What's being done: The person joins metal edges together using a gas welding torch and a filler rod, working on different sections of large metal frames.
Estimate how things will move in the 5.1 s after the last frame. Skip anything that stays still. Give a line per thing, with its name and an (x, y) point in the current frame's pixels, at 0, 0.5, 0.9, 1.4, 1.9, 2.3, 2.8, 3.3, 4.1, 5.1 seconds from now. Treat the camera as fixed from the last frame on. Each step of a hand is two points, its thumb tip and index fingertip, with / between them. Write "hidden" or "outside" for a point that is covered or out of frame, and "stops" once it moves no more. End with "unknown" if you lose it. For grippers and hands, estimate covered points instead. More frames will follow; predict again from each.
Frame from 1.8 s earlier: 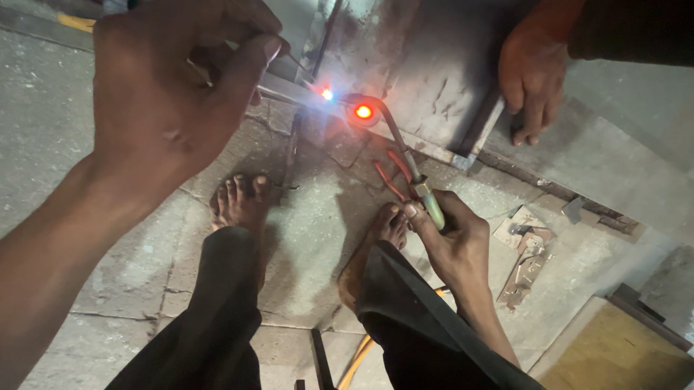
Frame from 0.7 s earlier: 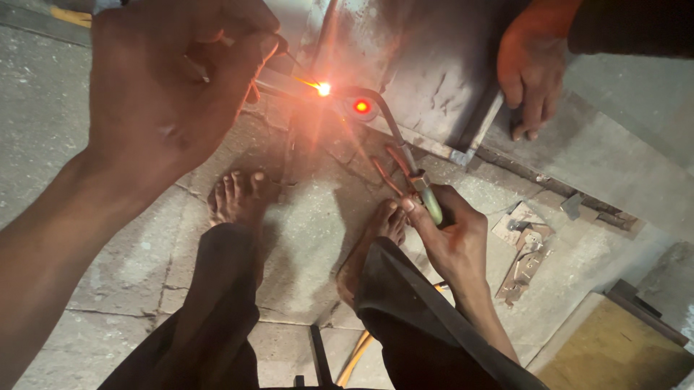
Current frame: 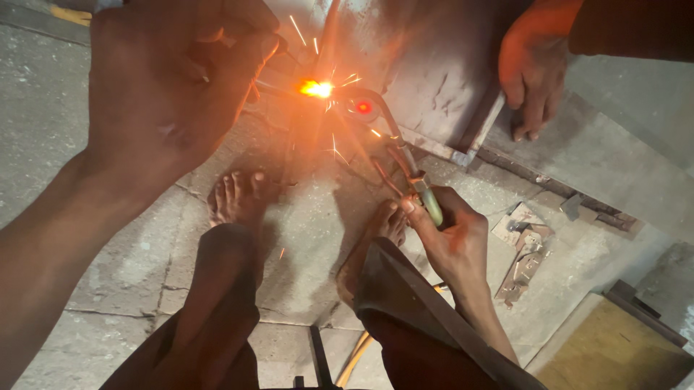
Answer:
thin metal filler rod: (297, 63) (295, 53) (295, 61) (290, 63) (290, 63) (288, 63) (286, 59) (286, 61) (281, 61) (281, 62)
left hand: (257, 39)/(258, 46) (247, 38)/(255, 51) (257, 40)/(261, 45) (257, 37)/(261, 48) (254, 42)/(258, 53) (251, 44)/(258, 56) (257, 41)/(255, 55) (260, 30)/(255, 60) (251, 43)/(255, 58) (260, 31)/(258, 50)

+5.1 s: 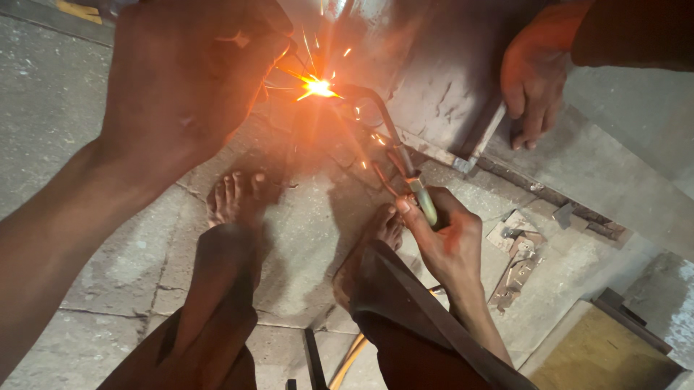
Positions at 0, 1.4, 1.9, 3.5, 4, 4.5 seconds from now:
gas welding torch with green handle: (411, 175) (408, 173) (441, 171) (545, 249) (558, 298) (508, 266)
left hand: (282, 30)/(278, 48) (266, 41)/(273, 53) (192, 1)/outside unknown
right hand: (404, 204)/(410, 199) (402, 205)/(409, 198) (435, 196)/(449, 179) (502, 286)/(508, 277) (527, 317)/(522, 317) (489, 294)/(484, 295)

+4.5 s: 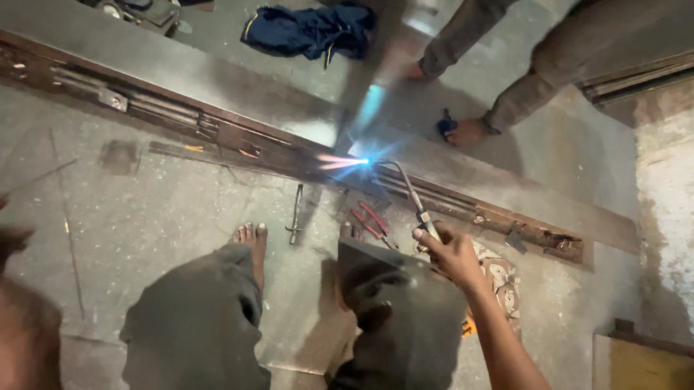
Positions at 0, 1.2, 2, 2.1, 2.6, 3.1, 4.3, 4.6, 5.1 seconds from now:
gas welding torch with green handle: (422, 213) (391, 201) stops
right hand: (417, 233)/(423, 245) (394, 219)/(400, 221) (396, 220)/(402, 220) (395, 218)/(400, 217) stops

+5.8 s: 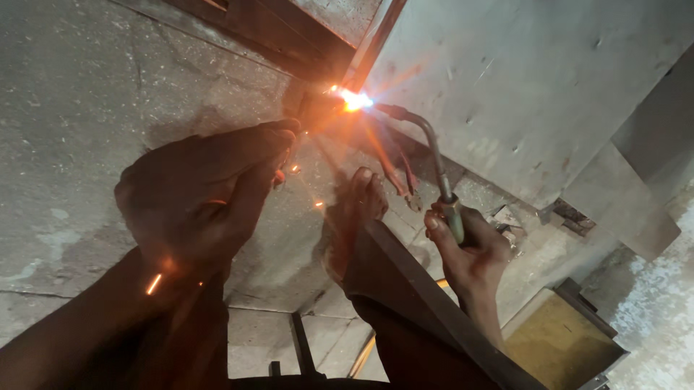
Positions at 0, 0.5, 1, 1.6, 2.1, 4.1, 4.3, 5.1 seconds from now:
gas welding torch with green handle: (445, 188) (437, 190) (445, 191) (437, 189) (437, 188) (554, 249) (496, 228) (425, 172)
thin metal filler rod: (310, 126) (314, 121) (313, 124) (311, 122) (307, 124) hidden hidden (275, 136)
right hand: (432, 219)/(440, 208) (427, 218)/(436, 207) (432, 219)/(440, 208) (425, 218)/(435, 204) (425, 218)/(433, 214) (536, 271)/(546, 272) (489, 257)/(501, 249) (417, 211)/(436, 197)

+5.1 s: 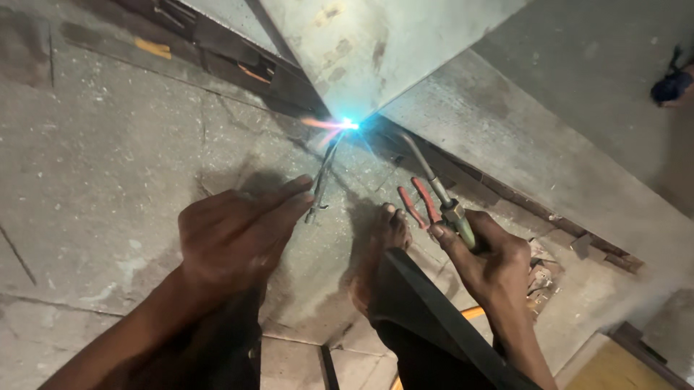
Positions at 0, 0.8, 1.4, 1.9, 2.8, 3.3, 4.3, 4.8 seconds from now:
right hand: (439, 232)/(455, 219) (434, 234)/(448, 224) (433, 236)/(447, 223) (431, 235)/(443, 219) (430, 232)/(441, 223) (428, 231)/(439, 218) (429, 230)/(439, 223) (432, 231)/(441, 217)

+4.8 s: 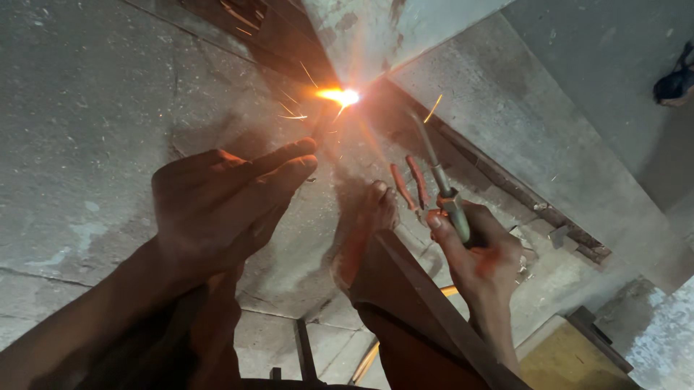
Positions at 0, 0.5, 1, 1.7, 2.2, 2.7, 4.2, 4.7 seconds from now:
thin metal filler rod: (324, 133) (325, 131) (316, 133) (309, 131) (305, 127) (306, 123) (285, 116) (282, 120)
left hand: (298, 172)/(303, 159) (298, 169)/(310, 155) (283, 162)/(294, 156) (267, 160)/(284, 156) (262, 162)/(272, 150) (265, 161)/(273, 150) (237, 149)/(238, 135) (243, 148)/(245, 134)

